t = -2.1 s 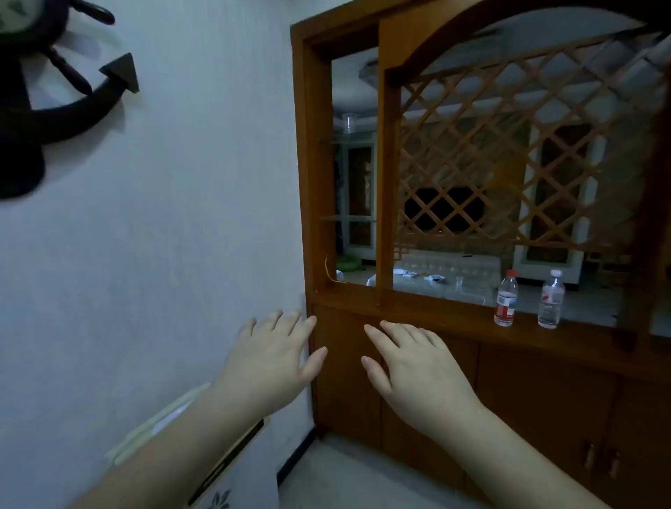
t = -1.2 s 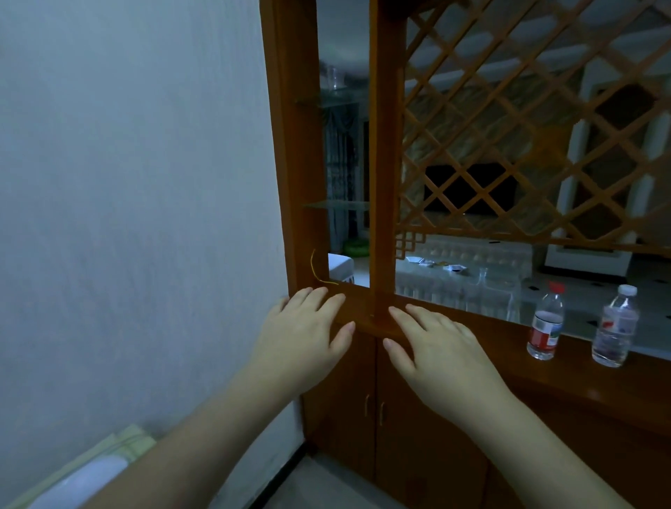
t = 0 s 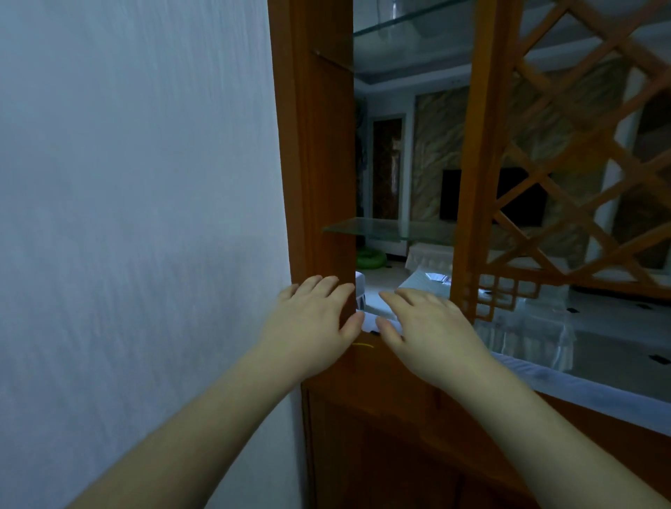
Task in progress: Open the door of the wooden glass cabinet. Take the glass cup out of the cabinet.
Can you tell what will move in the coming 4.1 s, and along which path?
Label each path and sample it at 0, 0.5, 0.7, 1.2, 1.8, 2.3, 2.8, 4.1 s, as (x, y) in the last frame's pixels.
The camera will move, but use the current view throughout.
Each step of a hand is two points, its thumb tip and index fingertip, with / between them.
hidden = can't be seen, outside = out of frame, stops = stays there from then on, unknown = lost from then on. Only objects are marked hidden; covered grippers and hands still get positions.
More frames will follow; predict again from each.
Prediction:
clear plastic cup: (392, 12) (392, 12) (392, 12) (392, 12) (392, 12) outside outside (345, 102)
left hand: (363, 307)/(355, 277) (362, 203)/(357, 186) (363, 174)/(359, 158) (352, 108)/(354, 91) (369, 19)/(368, 5) outside/(376, 15) (405, 4)/(390, 13) (332, 117)/(349, 120)
right hand: (376, 315)/(378, 285) (373, 210)/(376, 192) (363, 183)/(367, 165) (360, 106)/(365, 94) outside outside outside (328, 81)/(349, 66)

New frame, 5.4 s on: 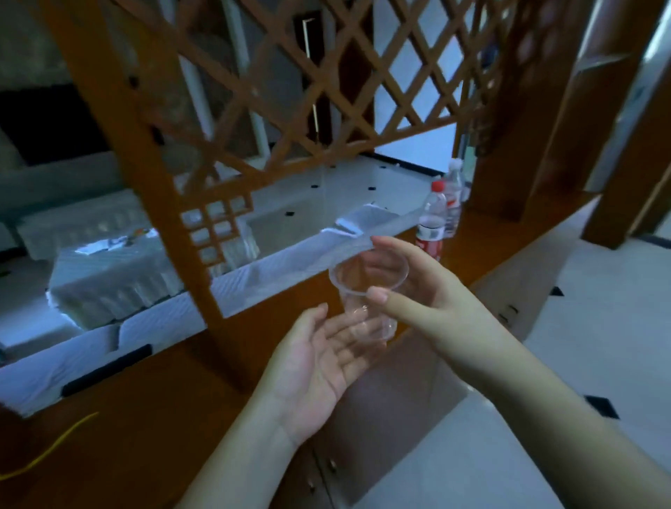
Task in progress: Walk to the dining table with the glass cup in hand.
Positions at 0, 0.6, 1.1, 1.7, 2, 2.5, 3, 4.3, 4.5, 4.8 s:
clear plastic cup: (369, 293) (575, 296) outside outside outside outside hidden hidden hidden hidden
left hand: (332, 306)/(370, 314) (539, 303)/(577, 311) (612, 292)/(643, 311) outside outside outside outside unknown
right hand: (370, 296)/(371, 240) (589, 304)/(594, 257) outside outside outside unknown

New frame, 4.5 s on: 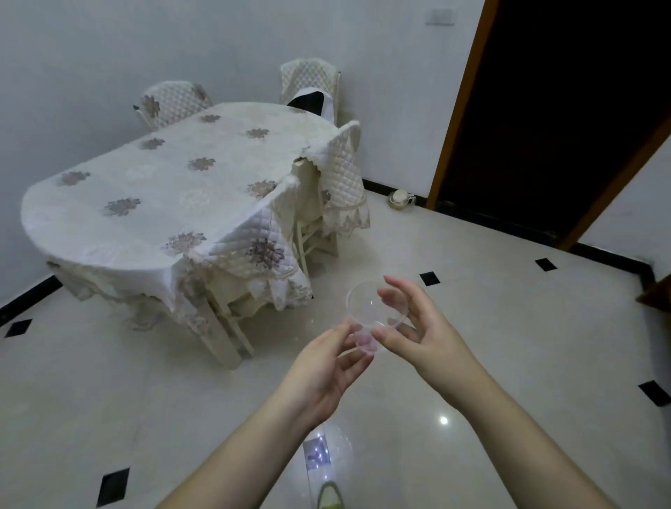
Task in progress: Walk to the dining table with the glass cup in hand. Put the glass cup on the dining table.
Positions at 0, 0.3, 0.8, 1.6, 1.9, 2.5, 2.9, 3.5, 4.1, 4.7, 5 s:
clear plastic cup: (374, 314) (374, 242) (408, 168) (373, 105) (374, 96) (386, 75) (366, 74) (328, 81) (308, 87) (307, 108) (300, 121)
left hand: (352, 318)/(366, 329) (360, 254)/(366, 260) (394, 177)/(398, 186) (366, 115)/(370, 119) (367, 109)/(371, 109) (380, 86)/(381, 90) (362, 81)/(364, 83) (323, 89)/(324, 90) (306, 96)/(304, 99) (306, 116)/(304, 117) (299, 127)/(299, 124)
right hand: (370, 332)/(382, 282) (371, 249)/(383, 213) (410, 169)/(415, 145) (372, 106)/(377, 87) (373, 97)/(377, 80) (388, 76)/(388, 61) (368, 75)/(364, 66) (332, 85)/(322, 75) (316, 85)/(301, 81) (314, 106)/(298, 106) (307, 121)/(290, 122)

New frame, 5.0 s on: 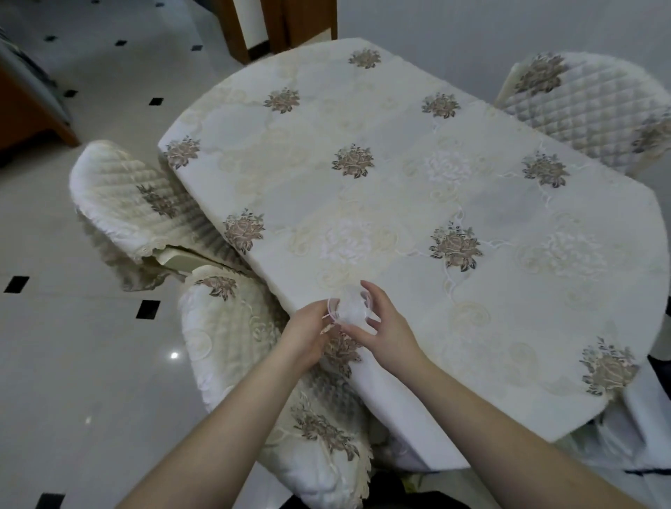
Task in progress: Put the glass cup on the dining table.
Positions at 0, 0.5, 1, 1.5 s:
clear plastic cup: (350, 307) (352, 294) (357, 298) (358, 300)
left hand: (340, 306)/(352, 306) (326, 285)/(345, 292) (334, 283)/(350, 292) (328, 285)/(352, 296)
right hand: (341, 326)/(358, 284) (346, 309)/(363, 274) (359, 296)/(372, 276) (398, 285)/(376, 291)

